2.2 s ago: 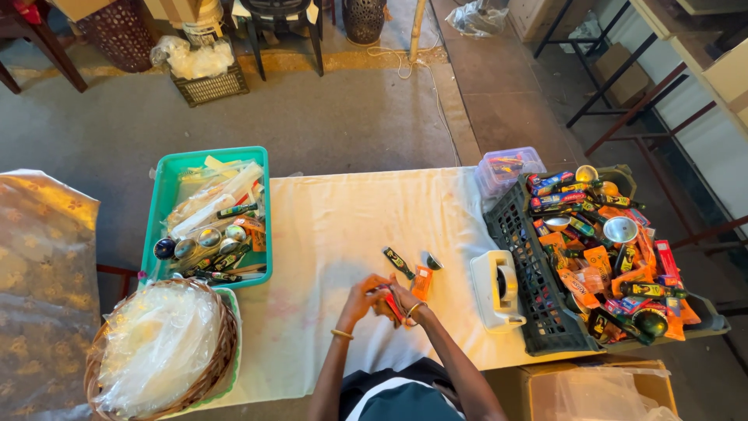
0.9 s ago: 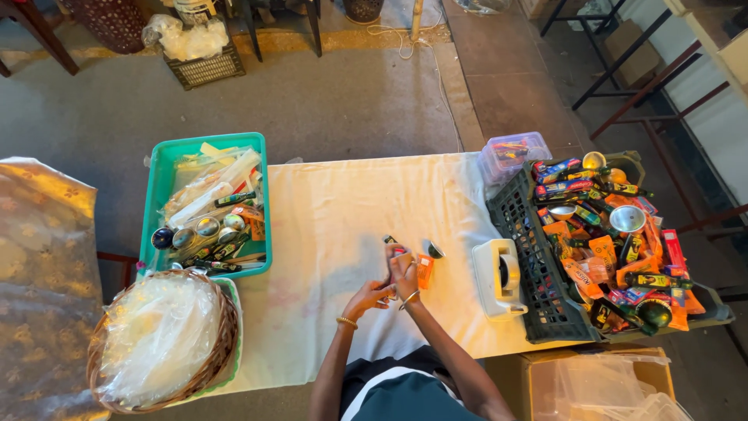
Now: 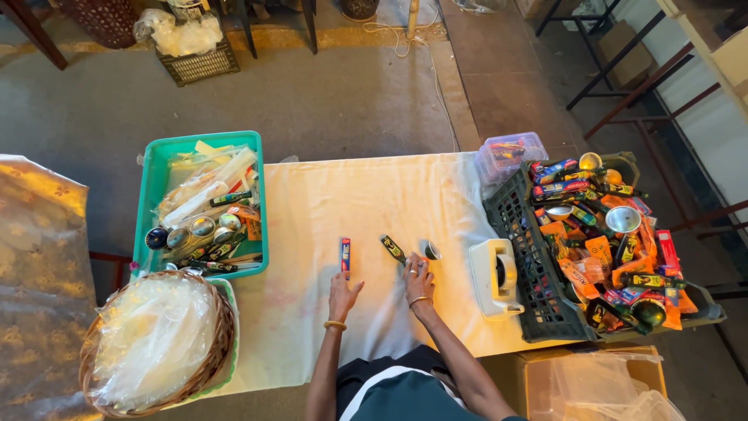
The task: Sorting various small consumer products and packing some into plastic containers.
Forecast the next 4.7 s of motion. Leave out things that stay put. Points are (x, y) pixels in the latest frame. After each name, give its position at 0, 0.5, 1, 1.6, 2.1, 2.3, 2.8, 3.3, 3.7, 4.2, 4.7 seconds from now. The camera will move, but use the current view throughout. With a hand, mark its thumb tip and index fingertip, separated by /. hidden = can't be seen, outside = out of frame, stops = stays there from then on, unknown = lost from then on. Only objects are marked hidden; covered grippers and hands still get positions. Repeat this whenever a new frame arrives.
small orange packet: (418, 269) (378, 272) (370, 279) (356, 280) (355, 282) (352, 284) (357, 288) (359, 286) (356, 283) (358, 286) (368, 283)
left hand: (364, 281)/(348, 270) (367, 263)/(372, 258) (354, 255)/(380, 263) (341, 257)/(364, 257) (342, 254)/(366, 254) (345, 255)/(355, 263) (358, 259)/(366, 262) (364, 263)/(372, 263) (351, 258)/(361, 257) (358, 262)/(365, 257) (374, 274)/(374, 271)
right hand: (407, 284)/(416, 258) (384, 269)/(385, 259) (371, 267)/(378, 245) (362, 277)/(362, 255) (365, 269)/(364, 254) (357, 276)/(353, 257) (363, 276)/(362, 258) (368, 270)/(366, 253) (361, 279)/(361, 261) (366, 278)/(363, 258) (379, 266)/(381, 265)

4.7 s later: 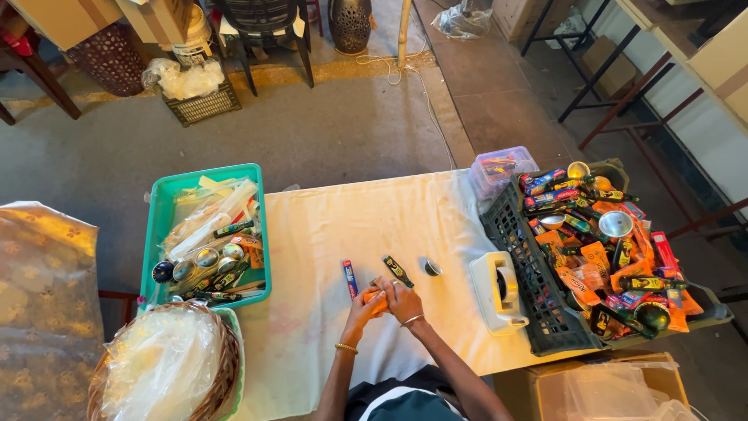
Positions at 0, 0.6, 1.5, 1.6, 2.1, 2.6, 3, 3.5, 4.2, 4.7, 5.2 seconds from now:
small orange packet: (375, 302) (370, 296) (377, 298) (374, 298) (365, 294) (367, 292) (357, 295) (356, 297) (368, 298) (351, 297) (362, 296)
left hand: (381, 293)/(381, 290) (352, 277)/(381, 273) (360, 270)/(383, 261) (357, 264)/(376, 256) (344, 266)/(374, 262) (358, 266)/(380, 273) (348, 264)/(366, 266) (350, 266)/(369, 263) (361, 269)/(381, 274) (333, 266)/(363, 264) (345, 268)/(367, 274)
right hand: (386, 285)/(388, 284) (384, 279)/(389, 263) (379, 271)/(377, 258) (376, 270)/(374, 260) (363, 264)/(364, 260) (370, 275)/(374, 260) (358, 287)/(354, 269) (359, 288)/(358, 272) (371, 280)/(370, 271) (350, 292)/(346, 278) (370, 281)/(368, 272)

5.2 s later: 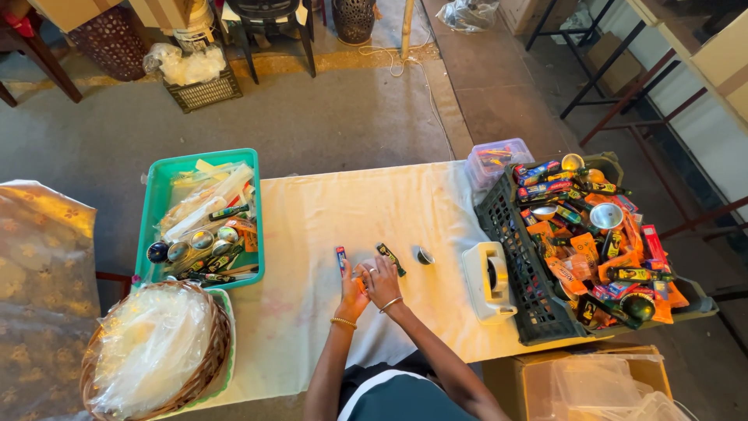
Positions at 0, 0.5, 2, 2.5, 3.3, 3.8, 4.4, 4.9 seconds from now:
small orange packet: (359, 287) (355, 288) (358, 284) (357, 292) (382, 296) (398, 273) (381, 281) (365, 299)
left hand: (343, 258)/(365, 265) (343, 259)/(365, 254) (340, 262)/(366, 256) (352, 267)/(363, 262) (374, 274)/(387, 271) (368, 275)/(375, 268) (373, 281)/(373, 279) (362, 281)/(367, 284)
right hand: (367, 272)/(365, 263) (355, 280)/(352, 265) (367, 272)/(365, 257) (359, 281)/(358, 265) (382, 276)/(384, 264) (376, 288)/(372, 269) (390, 267)/(390, 264) (364, 290)/(363, 270)

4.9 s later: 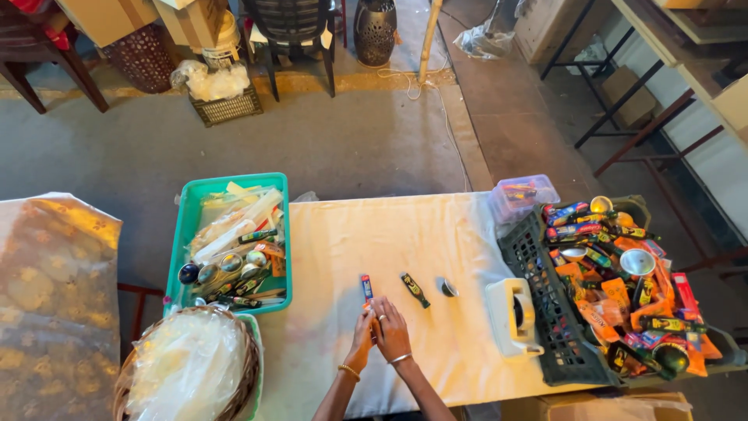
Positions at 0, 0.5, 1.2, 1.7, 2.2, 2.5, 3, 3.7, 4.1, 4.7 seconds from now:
small orange packet: (374, 329) (374, 316) (378, 318) (373, 313) (367, 317) (382, 321) (376, 320) (389, 322) (373, 298) (373, 307)
small brown sandpaper piece: hidden hidden hidden hidden hidden hidden hidden (390, 307) (398, 277) hidden
left hand: (371, 309)/(375, 312) (374, 311)/(377, 307) (373, 297)/(387, 304) (371, 292)/(382, 289) (350, 292)/(360, 298) (367, 293)/(385, 299) (370, 297)/(379, 294) (407, 329)/(384, 297) (371, 293)/(375, 287) (345, 287)/(385, 280)
right hand: (374, 320)/(374, 301) (392, 296)/(403, 279) (375, 315)/(376, 290) (374, 306)/(377, 284) (367, 307)/(363, 288) (383, 293)/(380, 283) (375, 306)/(374, 292) (388, 294)/(392, 301) (409, 276)/(399, 282) (378, 293)/(375, 277)

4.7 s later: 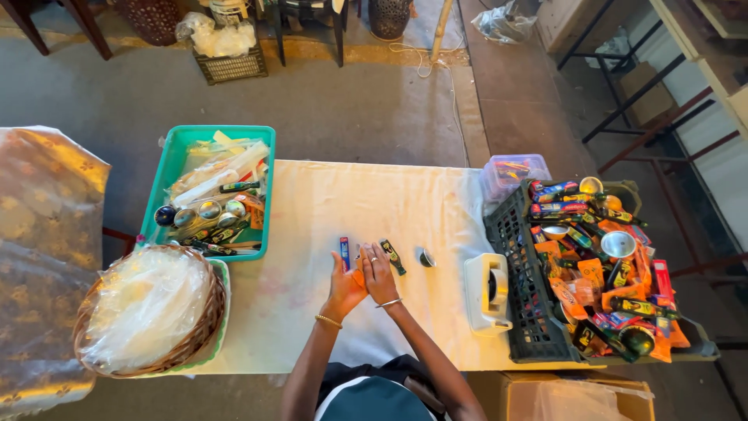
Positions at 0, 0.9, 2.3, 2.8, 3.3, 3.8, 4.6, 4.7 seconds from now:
small orange packet: (358, 274) (346, 288) (355, 278) (325, 280) (310, 287) stops
black and yellow bottle-shaped item: (393, 256) (393, 256) (393, 256) (383, 262) (374, 289) (381, 257) (394, 290) (392, 290)
small brown sandpaper piece: hidden hidden hidden hidden hidden (373, 258) (409, 272) (407, 274)
left hand: (332, 251)/(373, 248) (321, 262)/(349, 263) (367, 266)/(367, 277) (341, 268)/(326, 261) (364, 278)/(351, 268) (377, 270)/(380, 281) (388, 284)/(393, 300) (386, 285)/(390, 300)
right hand: (364, 261)/(363, 246) (349, 275)/(347, 260) (359, 274)/(363, 260) (387, 253)/(390, 251) (368, 271)/(379, 259) (397, 242)/(384, 254) (427, 244)/(418, 256) (426, 245)/(416, 260)

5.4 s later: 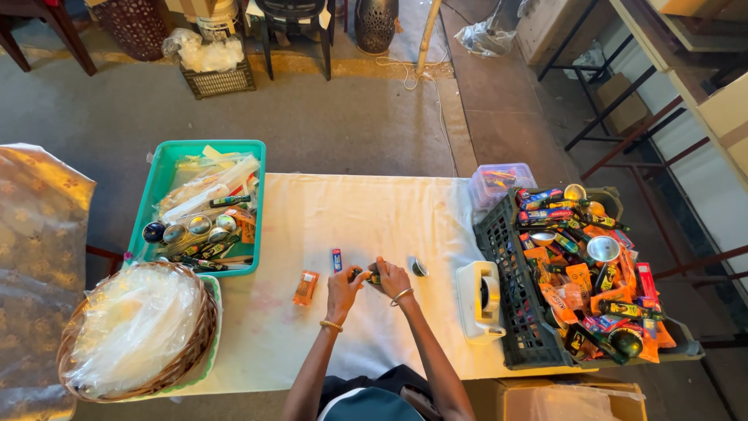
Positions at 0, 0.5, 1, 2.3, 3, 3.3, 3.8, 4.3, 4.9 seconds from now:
black and yellow bottle-shaped item: (367, 277) (352, 279) (366, 276) (366, 273) (378, 273) (376, 274) (380, 249) (395, 275) (397, 279)
small brown sandpaper piece: (376, 281) (383, 290) (390, 301) (370, 259) (386, 265) (389, 264) (370, 237) (397, 262) (411, 262)
left hand: (368, 273)/(363, 269) (343, 265)/(347, 271) (357, 262)/(355, 262) (364, 266)/(367, 283) (376, 279)/(372, 273) (380, 279)/(379, 276) (372, 266)/(368, 245) (395, 290)/(393, 273) (384, 280)/(393, 286)
right hand: (373, 267)/(374, 268) (343, 279)/(348, 256) (370, 257)/(363, 282) (366, 267)/(364, 255) (397, 251)/(392, 268) (399, 254)/(399, 263) (405, 251)/(388, 242) (415, 249)/(406, 256) (427, 251)/(414, 255)

